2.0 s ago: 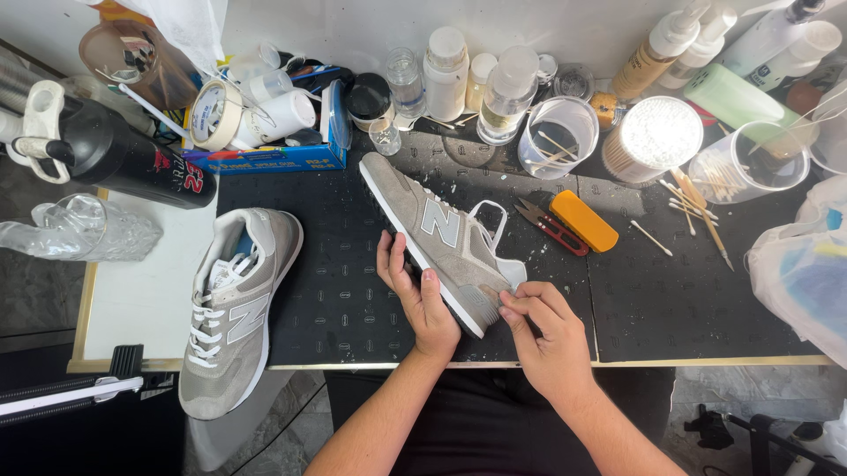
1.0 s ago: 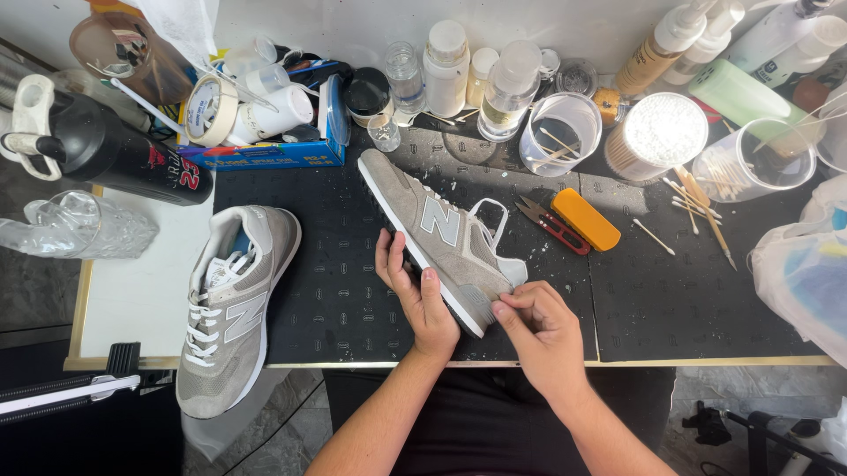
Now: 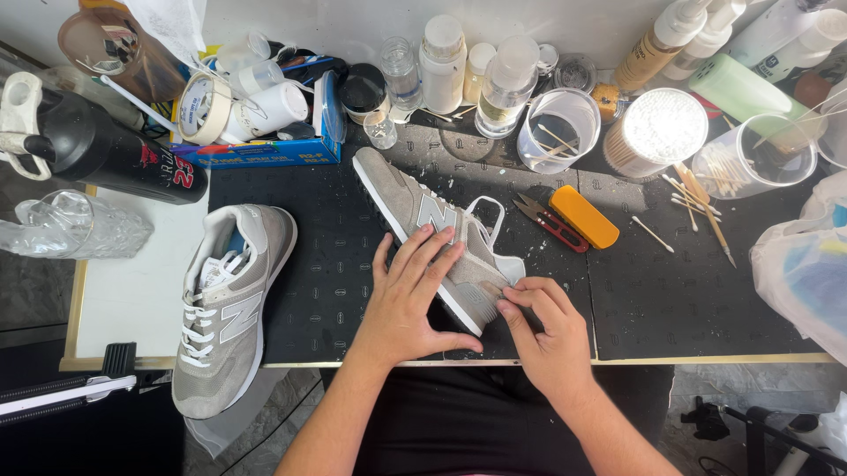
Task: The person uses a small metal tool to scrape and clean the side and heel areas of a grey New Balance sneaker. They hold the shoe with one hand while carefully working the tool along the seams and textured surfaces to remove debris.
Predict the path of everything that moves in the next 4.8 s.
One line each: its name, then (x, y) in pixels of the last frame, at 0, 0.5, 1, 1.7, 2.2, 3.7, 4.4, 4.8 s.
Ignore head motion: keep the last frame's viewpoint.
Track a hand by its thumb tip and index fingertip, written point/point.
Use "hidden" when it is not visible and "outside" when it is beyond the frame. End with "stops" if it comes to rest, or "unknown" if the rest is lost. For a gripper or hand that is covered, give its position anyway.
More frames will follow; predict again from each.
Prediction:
small metal scraping tool: (502, 294) (509, 293) (507, 292) (537, 293) (498, 259) (476, 232) stops
left hand: (482, 355)/(458, 247) (482, 351)/(461, 249) (480, 353)/(481, 275) (474, 307)/(470, 280) (417, 239)/(389, 190) (450, 249)/(406, 183) stops
right hand: (503, 304)/(507, 294) (515, 304)/(521, 296) (510, 303)/(515, 292) (531, 303)/(530, 282) (504, 268)/(499, 253) (487, 238)/(480, 227) (487, 239)/(477, 227) (483, 242)/(473, 230)

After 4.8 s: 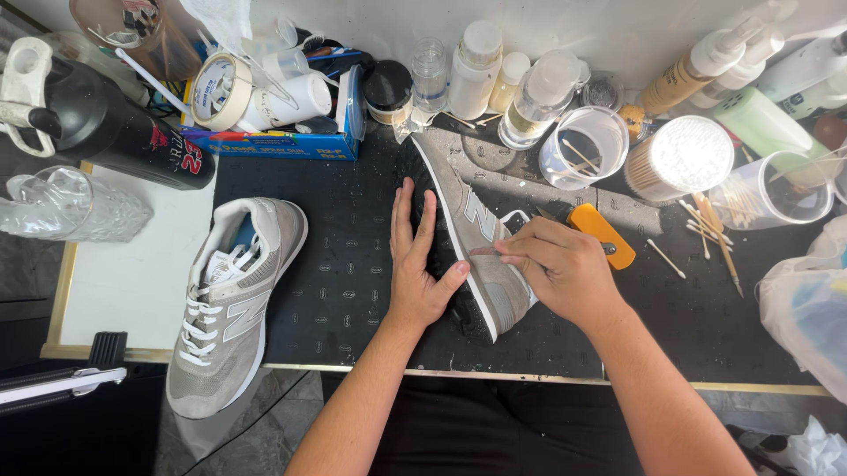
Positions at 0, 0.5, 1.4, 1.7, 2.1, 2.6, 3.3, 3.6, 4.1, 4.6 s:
small metal scraping tool: (498, 251) (506, 262) (506, 259) (513, 271) (513, 267) (513, 274) (512, 272) (515, 275) (527, 285) (523, 269)
right hand: (507, 258)/(499, 246) (517, 267)/(509, 254) (517, 265)/(510, 254) (522, 275)/(516, 264) (521, 272)/(516, 260) (521, 283)/(516, 270) (519, 280)/(516, 270) (525, 284)/(521, 275) (531, 293)/(527, 281) (527, 276)/(527, 264)

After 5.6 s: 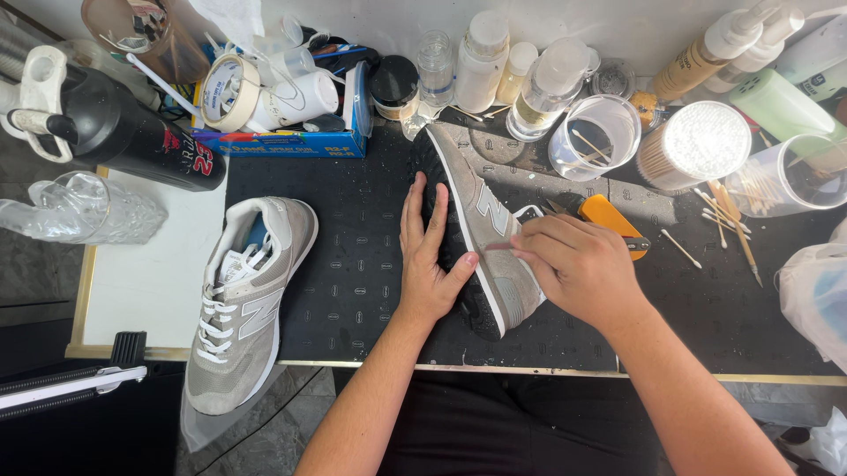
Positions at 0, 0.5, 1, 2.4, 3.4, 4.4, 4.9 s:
small metal scraping tool: (511, 246) (508, 244) (514, 254) (516, 255) (519, 256) (523, 260) (547, 279)
right hand: (517, 251)/(519, 243) (515, 250)/(513, 240) (523, 260)/(520, 251) (524, 257)/(523, 251) (531, 260)/(525, 254) (532, 266)/(528, 257) (553, 289)/(552, 274)

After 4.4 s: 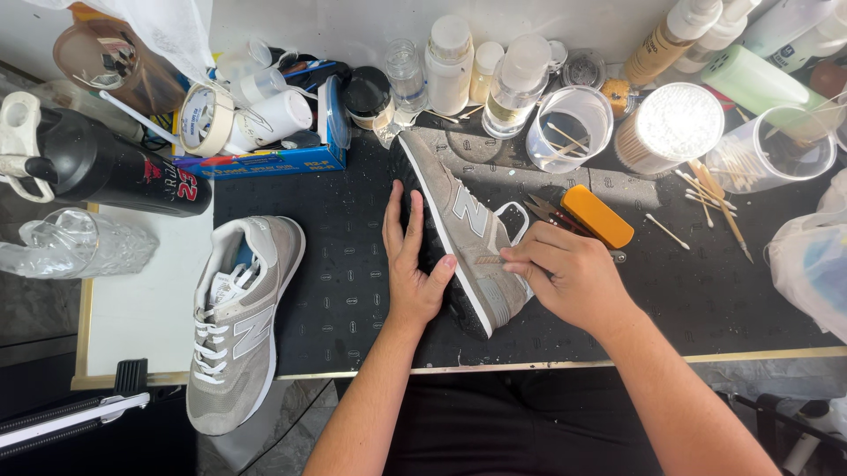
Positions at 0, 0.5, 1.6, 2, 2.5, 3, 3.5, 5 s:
grey New Balance sneaker: (462, 230) (460, 230) (450, 240) (426, 252) (418, 248) (419, 251) (419, 244) (419, 239)
small metal scraping tool: (502, 259) (528, 275) (551, 290) (533, 265) (530, 260) (533, 257) (515, 239) (519, 242)
left hand: (460, 257)/(416, 192) (451, 257)/(409, 196) (433, 309)/(497, 226) (457, 296)/(470, 205) (465, 311)/(468, 215) (486, 271)/(472, 245) (485, 227)/(487, 227) (486, 221)/(487, 216)
right hand: (511, 264)/(507, 255) (535, 285)/(533, 270) (558, 299)/(557, 285) (547, 274)/(542, 256) (536, 272)/(533, 252) (542, 269)/(540, 251) (522, 249)/(523, 231) (521, 246)/(525, 236)

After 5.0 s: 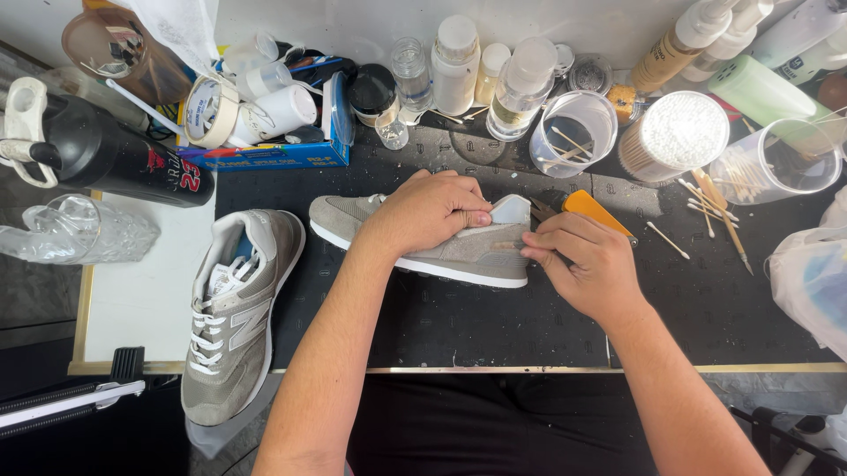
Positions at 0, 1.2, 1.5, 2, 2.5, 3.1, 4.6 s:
grey New Balance sneaker: (422, 238) (420, 237) (421, 238) (420, 231) (415, 259) (416, 255) (417, 249)
small metal scraping tool: (521, 245) (504, 236) (548, 224) (562, 239) (530, 261) stops
left hand: (489, 223)/(491, 217) (491, 224)/(489, 221) (491, 224)/(493, 219) (542, 207)/(497, 214) (517, 252)/(504, 256) (519, 241)/(502, 247) (524, 229)/(499, 239)
right hand: (524, 249)/(528, 239) (482, 257)/(504, 234) (520, 231)/(539, 221) (566, 252)/(570, 236) (529, 268)/(538, 256) (532, 269)/(544, 264) (531, 267)/(539, 264)

